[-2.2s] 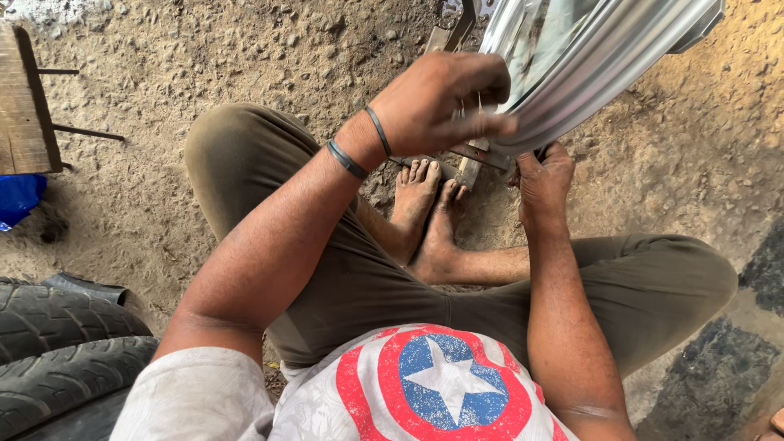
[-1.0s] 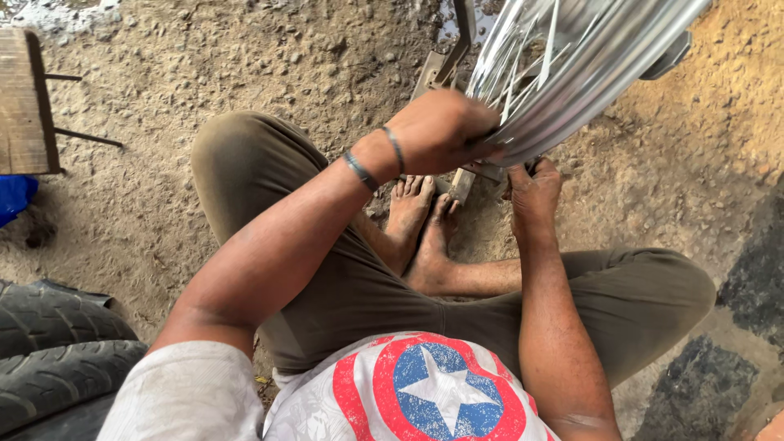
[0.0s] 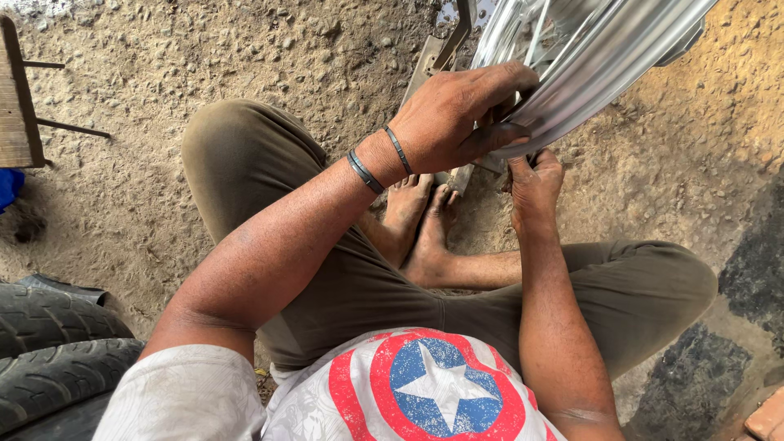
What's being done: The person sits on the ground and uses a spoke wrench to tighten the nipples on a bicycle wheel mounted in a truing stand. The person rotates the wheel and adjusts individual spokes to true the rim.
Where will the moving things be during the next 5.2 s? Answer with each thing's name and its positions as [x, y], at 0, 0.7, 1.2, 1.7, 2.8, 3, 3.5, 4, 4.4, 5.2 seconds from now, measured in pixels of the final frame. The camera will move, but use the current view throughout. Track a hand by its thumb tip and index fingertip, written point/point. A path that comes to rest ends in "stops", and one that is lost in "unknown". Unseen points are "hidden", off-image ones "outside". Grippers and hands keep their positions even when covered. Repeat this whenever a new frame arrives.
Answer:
silver spoked wheel: [578, 55] [573, 58] [575, 63] [574, 63] [567, 69] [571, 71] [556, 88] [533, 59] [533, 39] outside
left hand: [522, 134]/[535, 78] [522, 135]/[529, 85] [522, 133]/[530, 87] [521, 134]/[528, 84] [506, 137]/[488, 128] [516, 131]/[516, 108] [515, 137]/[512, 127] [487, 90]/[489, 79] [502, 102]/[492, 102] [533, 108]/[543, 83]
right hand: [510, 145]/[514, 142] [511, 144]/[514, 144] [512, 143]/[516, 142] [511, 144]/[515, 146] [506, 147]/[514, 148] [506, 149]/[512, 146] [502, 153]/[516, 163] [515, 155]/[516, 151] [510, 155]/[517, 147] outside/[605, 13]

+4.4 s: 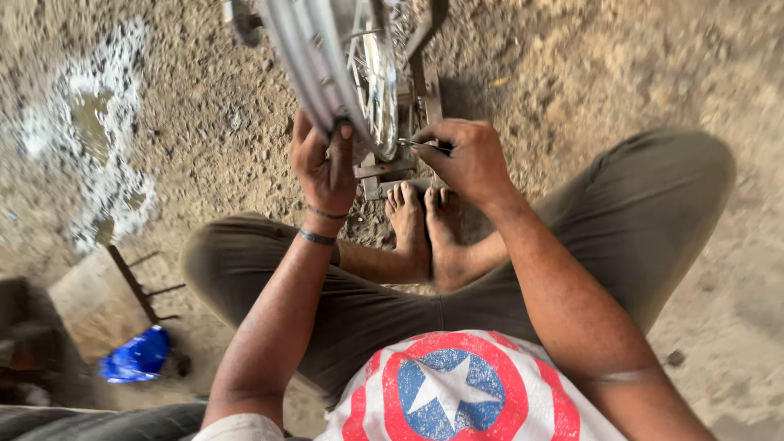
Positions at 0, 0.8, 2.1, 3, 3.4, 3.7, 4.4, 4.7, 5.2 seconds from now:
silver spoked wheel: [337, 67] [313, 6] [304, 11] [336, 37] [332, 30] [329, 37] [308, 19] [306, 20] [299, 19]
small metal spoke wrench: [423, 145] hidden hidden [467, 81] [409, 81] [427, 94] [411, 135] [414, 98] [416, 85]
left hand: [346, 128]/[354, 127] [357, 120]/[360, 93] [347, 99]/[349, 61] [353, 106]/[332, 75] [358, 108]/[360, 96] [358, 107]/[359, 102] [352, 109]/[349, 106] [356, 107]/[349, 114] [349, 106]/[343, 111]
right hand: [414, 150]/[416, 139] outside/[366, 10] [419, 61]/[426, 96] [421, 66]/[425, 79] [385, 92]/[386, 84] [407, 112]/[403, 107] [384, 132]/[376, 125] [403, 113]/[397, 101] [398, 102]/[402, 93]

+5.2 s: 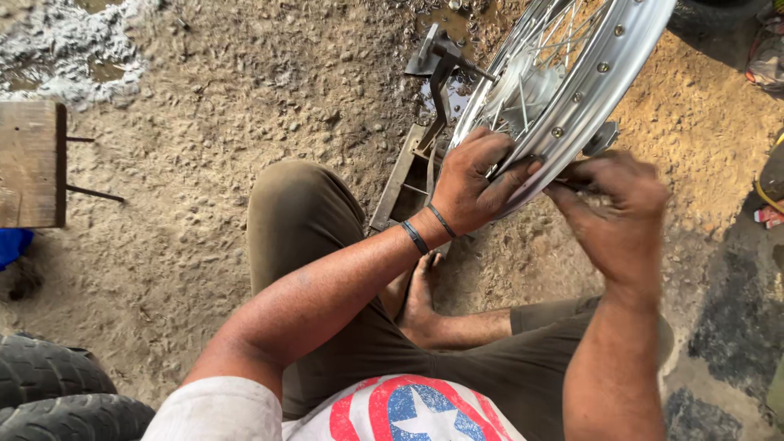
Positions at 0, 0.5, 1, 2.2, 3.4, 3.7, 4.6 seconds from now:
silver spoked wheel: [559, 88] [554, 93] [555, 99] [546, 103] [531, 155] [534, 159] [488, 165]
small metal spoke wrench: [576, 186] [574, 192] [560, 199] [542, 288] [498, 259] [493, 257] [519, 244]
left hand: [537, 169]/[518, 164] [538, 168]/[518, 167] [537, 170]/[522, 166] [582, 22]/outside [444, 154]/[448, 142] [444, 159]/[449, 144] [409, 55]/[397, 67]
right hand: [548, 186]/[558, 183] [539, 185]/[543, 175] [521, 186]/[525, 180] [530, 285]/[533, 287] [494, 266]/[497, 262] [491, 265]/[492, 262] [515, 243]/[513, 241]

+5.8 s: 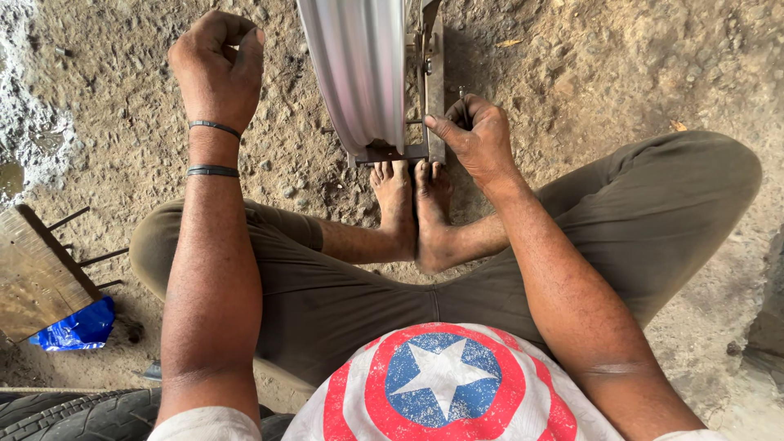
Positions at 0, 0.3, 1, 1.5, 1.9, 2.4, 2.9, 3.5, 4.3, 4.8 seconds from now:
silver spoked wheel: [358, 67] [360, 70] [363, 70] [362, 66] [362, 67] [370, 79] [365, 82] [364, 82] [354, 73] [347, 67]
small metal spoke wrench: [464, 108] [465, 107] [462, 106] [460, 106] [459, 107] [458, 106] [457, 106] [457, 104] [455, 107] [450, 100]
left hand: [251, 36]/[250, 35] [259, 23]/[256, 31] [366, 153]/[360, 135] [372, 150]/[369, 135] [366, 137]/[370, 131] [343, 78]/outside [355, 97]/[287, 17] [342, 85]/[329, 59] [355, 131]/[360, 123] [340, 127]/[340, 114]

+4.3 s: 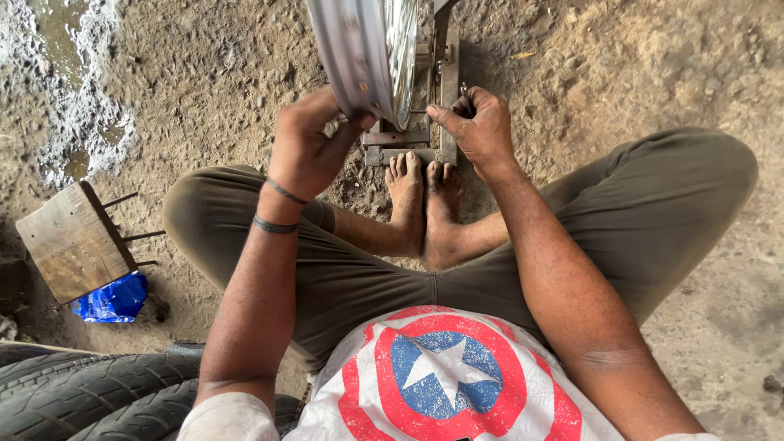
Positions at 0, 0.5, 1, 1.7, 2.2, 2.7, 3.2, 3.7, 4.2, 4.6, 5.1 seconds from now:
silver spoked wheel: [365, 59] [358, 53] [342, 16] outside outside outside outside outside outside [311, 7] [301, 25]
small metal spoke wrench: [466, 99] [462, 94] [437, 78] hidden hidden hidden hidden hidden hidden hidden [448, 149]
left hand: [366, 113]/[370, 105] [352, 109]/[352, 97] [337, 70]/[343, 65] [340, 70]/[342, 70] [345, 71]/[340, 75] [334, 74]/[335, 83] [333, 73]/[338, 89] [315, 74]/[328, 92] [301, 61]/[322, 85] [335, 86]/[335, 106] [306, 31]/[327, 57]
right hand: [431, 112]/[458, 116] [438, 103]/[460, 109] [413, 87]/[415, 74] outside outside outside [370, 14]/outside [394, 96]/[413, 113] [355, 155]/[373, 133] [400, 157]/[390, 139] [472, 165]/[467, 164]

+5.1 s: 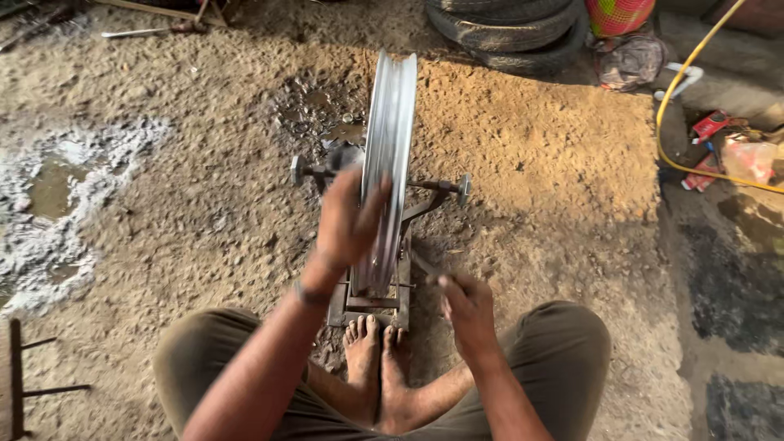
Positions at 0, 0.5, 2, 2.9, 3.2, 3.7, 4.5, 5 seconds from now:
silver spoked wheel: [386, 169] [395, 151] [417, 195] [405, 210] [386, 210] [397, 204] [403, 174] [394, 185]
small metal spoke wrench: [426, 267] [475, 288] hidden [438, 253] [429, 247] hidden hidden [428, 240]
left hand: [392, 172]/[390, 188] [399, 205]/[391, 165] [346, 225]/[338, 217] [347, 224]/[343, 216] [346, 221]/[343, 213] [339, 225]/[340, 216] [346, 232]/[347, 220] [370, 237]/[367, 221]
right hand: [443, 280]/[437, 280] [491, 296]/[485, 305] [426, 246]/[428, 258] [422, 244]/[421, 257] [409, 249]/[418, 264] [411, 256]/[418, 262] [406, 253]/[409, 259] [405, 242]/[415, 248]

